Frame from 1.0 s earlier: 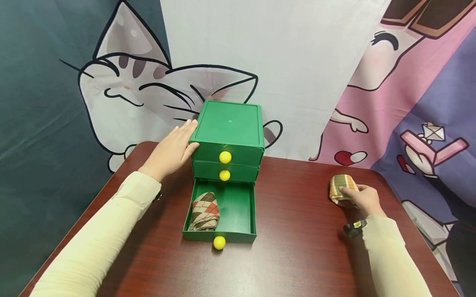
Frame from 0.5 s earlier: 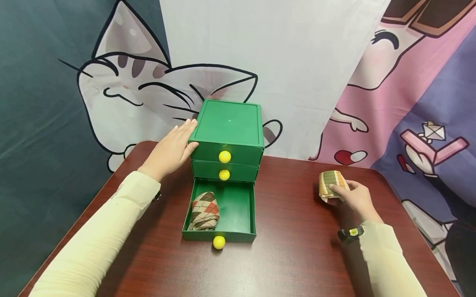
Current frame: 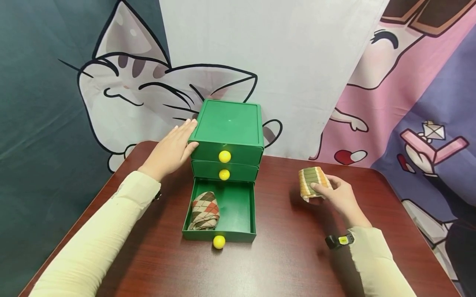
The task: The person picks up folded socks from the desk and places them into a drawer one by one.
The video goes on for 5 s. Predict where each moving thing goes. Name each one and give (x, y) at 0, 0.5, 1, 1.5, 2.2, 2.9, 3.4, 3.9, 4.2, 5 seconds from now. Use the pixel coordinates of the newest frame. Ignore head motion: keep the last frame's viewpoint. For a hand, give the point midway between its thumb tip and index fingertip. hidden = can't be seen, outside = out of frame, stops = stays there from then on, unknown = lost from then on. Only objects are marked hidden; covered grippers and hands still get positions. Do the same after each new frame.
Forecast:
folded green, orange and white striped socks: (314, 183) (297, 185) (274, 193) (249, 197) (232, 203) (229, 209) (232, 209) stops
right hand: (316, 181) (299, 183) (275, 189) (249, 192) (234, 198) (234, 204) (241, 203) (234, 221) (225, 246) (213, 247)

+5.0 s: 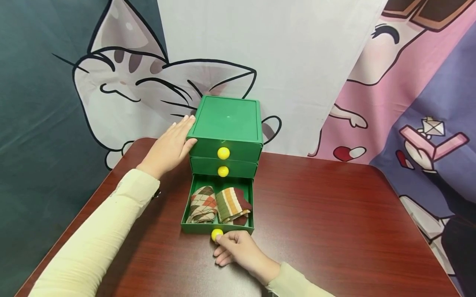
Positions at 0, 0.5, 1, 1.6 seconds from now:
folded green, orange and white striped socks: (233, 205) (234, 190) (235, 183) hidden
green drawer with yellow knob: (219, 209) (221, 198) (222, 190) hidden
folded argyle socks: (203, 205) (206, 190) (209, 182) hidden
right hand: (212, 244) (215, 222) (217, 206) unknown

